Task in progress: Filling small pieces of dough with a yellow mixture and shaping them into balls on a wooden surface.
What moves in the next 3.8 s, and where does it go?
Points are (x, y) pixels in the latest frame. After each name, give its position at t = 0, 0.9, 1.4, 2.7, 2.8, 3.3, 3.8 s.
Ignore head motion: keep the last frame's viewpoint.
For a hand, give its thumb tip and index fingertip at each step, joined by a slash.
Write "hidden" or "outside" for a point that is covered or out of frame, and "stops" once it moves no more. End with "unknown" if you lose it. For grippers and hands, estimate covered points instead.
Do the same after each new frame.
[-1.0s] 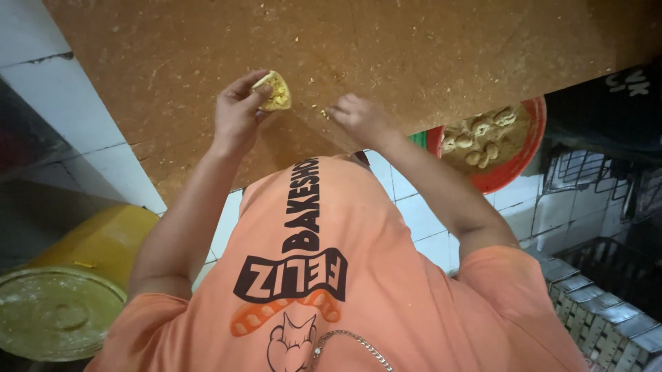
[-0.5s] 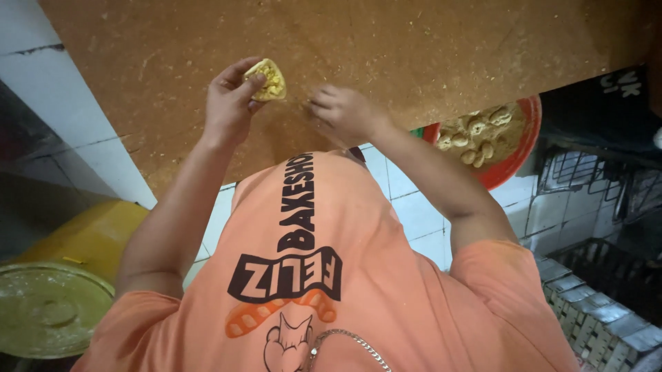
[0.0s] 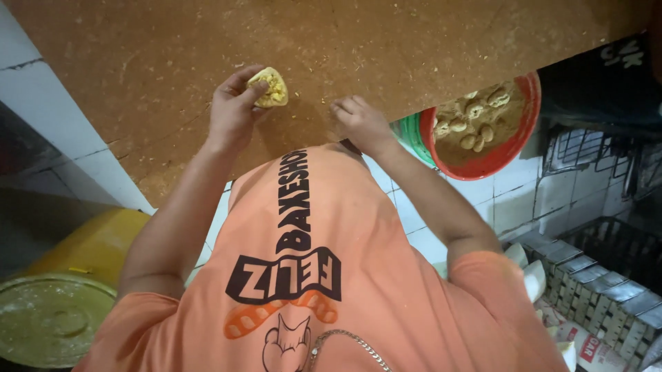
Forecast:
small dough piece with yellow filling: (269, 88) (308, 86) (304, 82) (394, 96) (389, 95) (385, 96) (498, 133)
left hand: (266, 84)/(263, 70) (309, 85)/(314, 67) (297, 83)/(301, 72) (352, 137)/(362, 129) (340, 140)/(351, 131) (335, 137)/(326, 136) (329, 137)/(324, 128)
right hand: (340, 115)/(331, 106) (317, 85)/(324, 64) (303, 104)/(315, 65) (396, 101)/(397, 92) (393, 97)/(392, 93) (385, 92)/(390, 83) (487, 134)/(505, 142)

